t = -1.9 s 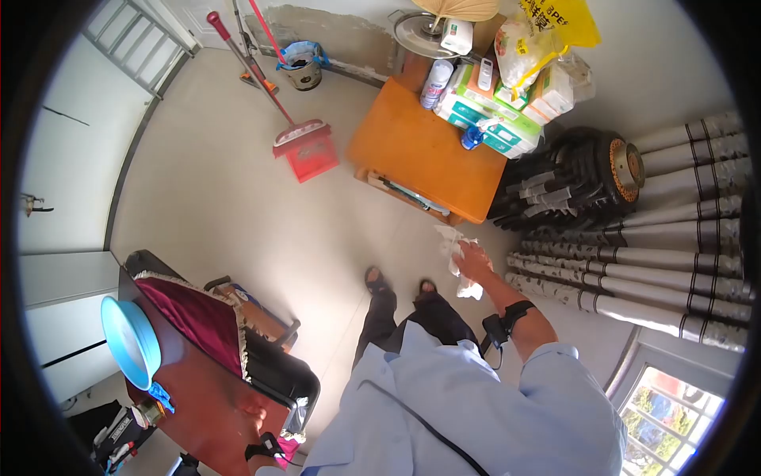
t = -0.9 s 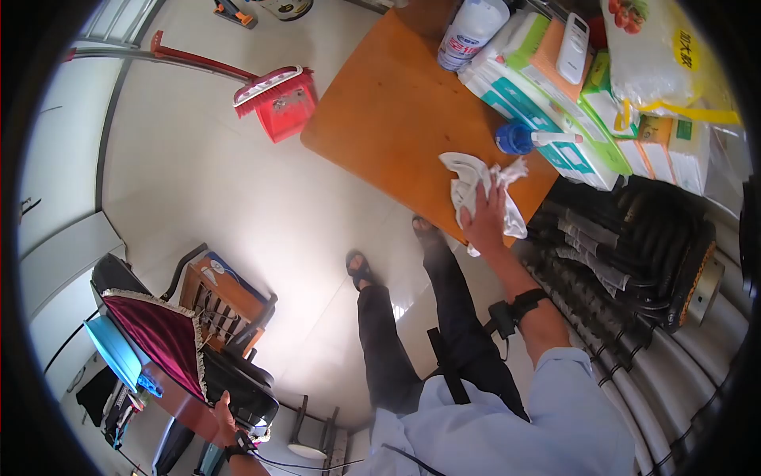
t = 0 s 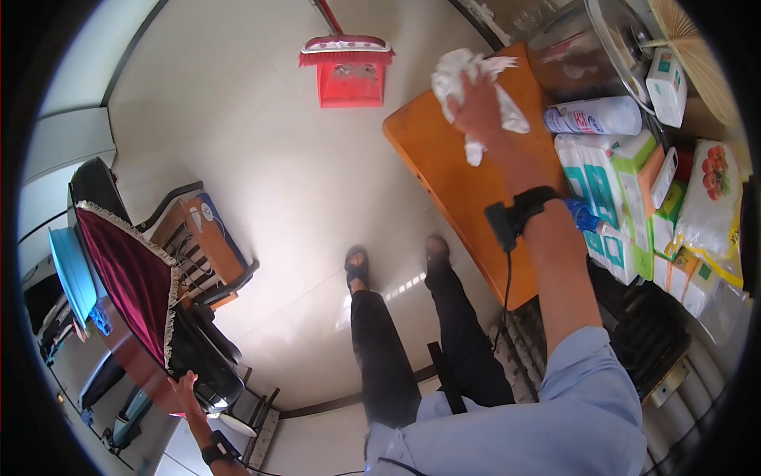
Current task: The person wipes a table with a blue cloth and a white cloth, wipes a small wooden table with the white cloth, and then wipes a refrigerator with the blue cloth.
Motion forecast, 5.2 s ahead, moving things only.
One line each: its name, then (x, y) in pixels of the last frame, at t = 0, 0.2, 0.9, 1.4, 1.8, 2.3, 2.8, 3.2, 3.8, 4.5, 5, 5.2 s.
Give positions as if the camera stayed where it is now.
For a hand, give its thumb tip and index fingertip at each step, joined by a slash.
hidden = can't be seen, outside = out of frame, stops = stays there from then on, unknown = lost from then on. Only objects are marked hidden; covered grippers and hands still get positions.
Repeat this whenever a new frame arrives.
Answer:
white cloth: (466, 86) (408, 127) (530, 257) (511, 180) (533, 163) (538, 249) (559, 255) (482, 262) (168, 381) (195, 418) (177, 450) (166, 438)
left hand: (187, 373)/(193, 377) (194, 371)/(192, 374) (203, 370)/(196, 376) (199, 362)/(196, 376) (203, 362)/(195, 373) (206, 363)/(199, 374) (208, 366)/(196, 373) (202, 374)/(196, 378) (202, 414)/(192, 394) (252, 459)/(258, 442) (191, 456)/(172, 431) (163, 447)/(149, 424)
right hand: (449, 97)/(463, 71) (403, 155)/(404, 122) (512, 274)/(535, 256) (495, 195)/(519, 173) (520, 168)/(548, 157) (524, 260)/(546, 247) (553, 250)/(567, 254) (471, 274)/(481, 264) (166, 382)/(157, 371) (202, 418)/(190, 417) (170, 451)/(166, 441) (156, 437)/(154, 427)

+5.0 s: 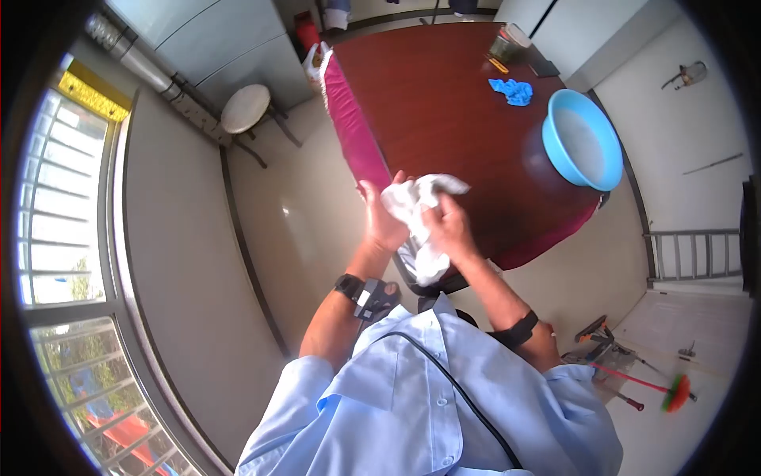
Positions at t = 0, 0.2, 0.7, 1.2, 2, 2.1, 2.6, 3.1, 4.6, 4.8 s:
white cloth: (417, 217) (446, 219) (480, 186) (433, 225) (439, 241) (435, 243) (447, 238) (448, 251) (458, 257) (444, 253)
left hand: (359, 182)/(405, 173) (418, 169)/(456, 175) (464, 196)/(501, 203) (424, 180)/(456, 188) (435, 218)/(428, 174) (431, 215)/(422, 177) (448, 260)/(455, 210) (446, 254)/(449, 225) (450, 231)/(468, 228) (435, 223)/(456, 219)
right hand: (425, 204)/(428, 191) (449, 189)/(457, 192) (488, 161)/(495, 169) (441, 203)/(449, 197) (438, 224)/(442, 227) (436, 233)/(442, 234) (437, 222)/(449, 224) (446, 246)/(451, 247) (456, 247)/(461, 249) (445, 263)/(443, 246)

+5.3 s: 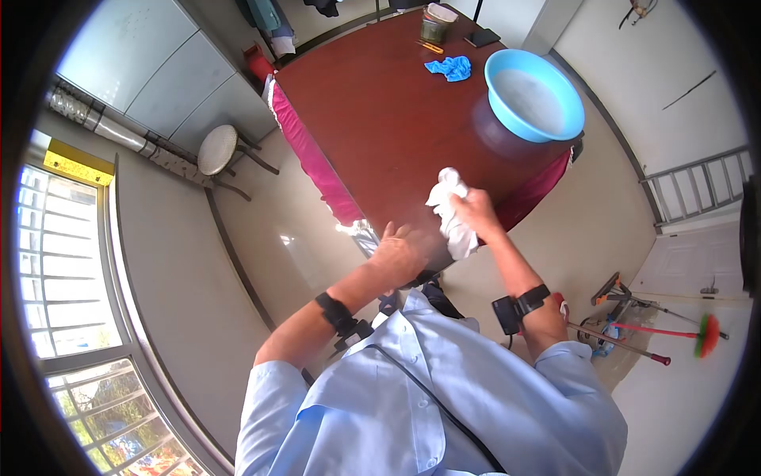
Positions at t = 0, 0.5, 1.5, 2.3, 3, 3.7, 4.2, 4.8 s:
white cloth: (451, 211) (486, 162) (421, 149) (369, 268) (522, 192) (501, 315) (477, 388) (537, 406)
left hand: (422, 264)/(428, 243) (316, 342)/(313, 341) (332, 352)/(327, 350) (332, 353)/(330, 351) (320, 313)/(320, 317) (328, 262)/(331, 259) (387, 314)/(387, 308) (546, 403)/(542, 407)
right hand: (451, 194)/(452, 201) (477, 149)/(488, 137) (416, 133)/(420, 129) (361, 284)/(347, 270) (528, 198)/(529, 191) (422, 397)/(424, 396) (490, 380)/(494, 378) (522, 420)/(550, 401)

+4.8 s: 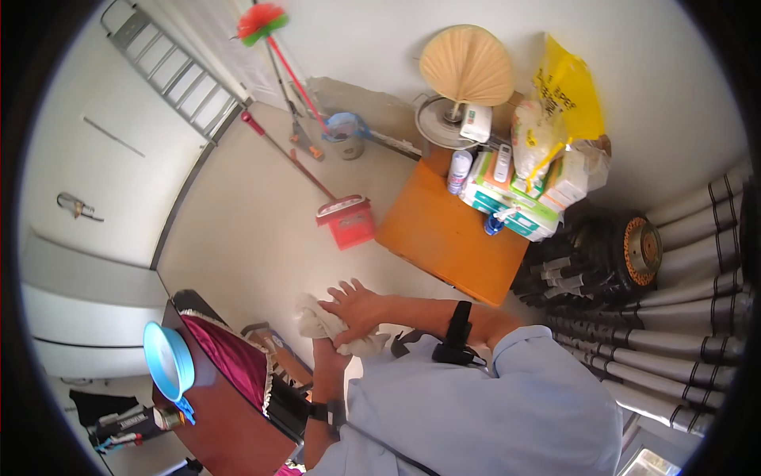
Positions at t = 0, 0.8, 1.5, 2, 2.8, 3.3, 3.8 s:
white cloth: (327, 325) (370, 309) (354, 315) (359, 328) (357, 326) (370, 308) (367, 334)
left hand: (317, 318)/(333, 307) (371, 284)/(374, 284) (354, 297)/(353, 295) (367, 311)/(366, 318) (369, 312)/(369, 315) (361, 288)/(369, 291) (385, 322)/(382, 325)
right hand: (340, 347)/(322, 303) (373, 285)/(363, 254) (369, 318)/(363, 302) (372, 323)/(368, 303) (375, 337)/(366, 318) (396, 344)/(393, 334) (373, 340)/(366, 334)

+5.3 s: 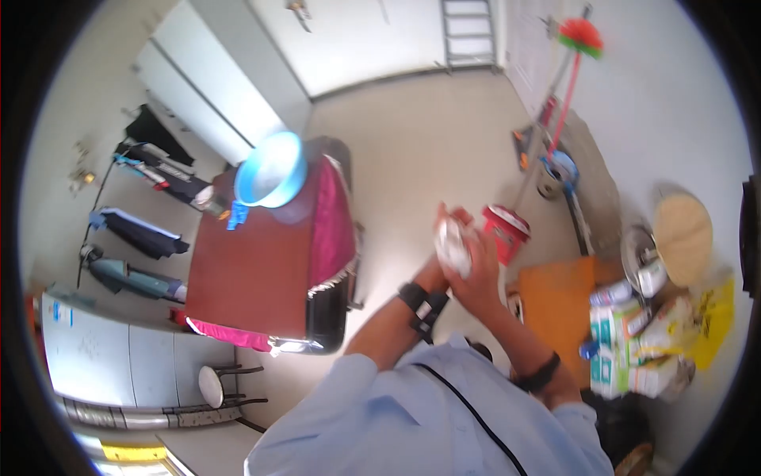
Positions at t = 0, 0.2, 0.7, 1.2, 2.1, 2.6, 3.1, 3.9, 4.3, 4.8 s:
white cloth: (452, 246) (464, 190) (433, 240) (473, 156) (470, 152) (395, 218) (404, 238) (444, 247) (453, 271) (437, 248)
left hand: (446, 219)/(466, 229) (486, 202)/(489, 204) (429, 190)/(454, 193) (427, 178)/(494, 177) (402, 187)/(470, 182) (406, 189)/(436, 191) (452, 243)/(443, 218) (455, 294)/(456, 282) (450, 292)/(457, 269) (487, 291)/(496, 276)
right hand: (448, 257)/(465, 232) (456, 202)/(471, 184) (432, 256)/(437, 226) (470, 168)/(482, 153) (463, 166)/(476, 153) (391, 228)/(396, 202) (408, 250)/(408, 228) (443, 253)/(453, 251) (444, 257)/(448, 261) (435, 254)/(446, 244)

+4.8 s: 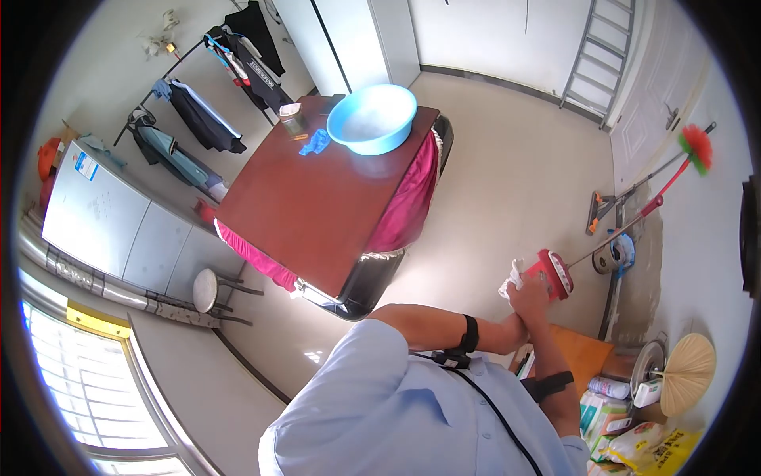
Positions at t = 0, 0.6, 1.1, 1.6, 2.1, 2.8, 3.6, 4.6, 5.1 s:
white cloth: (512, 278) (511, 315) (521, 318) (556, 325) (537, 338) (512, 335) (552, 290) (350, 225) (337, 195)
left hand: (531, 337)/(544, 327) (495, 285)/(496, 285) (517, 302)/(511, 308) (538, 282)/(537, 280) (544, 332)/(543, 320) (552, 324)/(543, 326) (571, 291)/(564, 285) (322, 197)/(325, 198) (357, 198)/(342, 195)
right hand: (510, 283)/(522, 278) (520, 309)/(521, 306) (541, 324)/(542, 315) (594, 355)/(580, 357) (556, 345)/(576, 329) (527, 331)/(534, 322) (499, 308)/(508, 295) (525, 322)/(523, 321) (524, 299)/(524, 307)

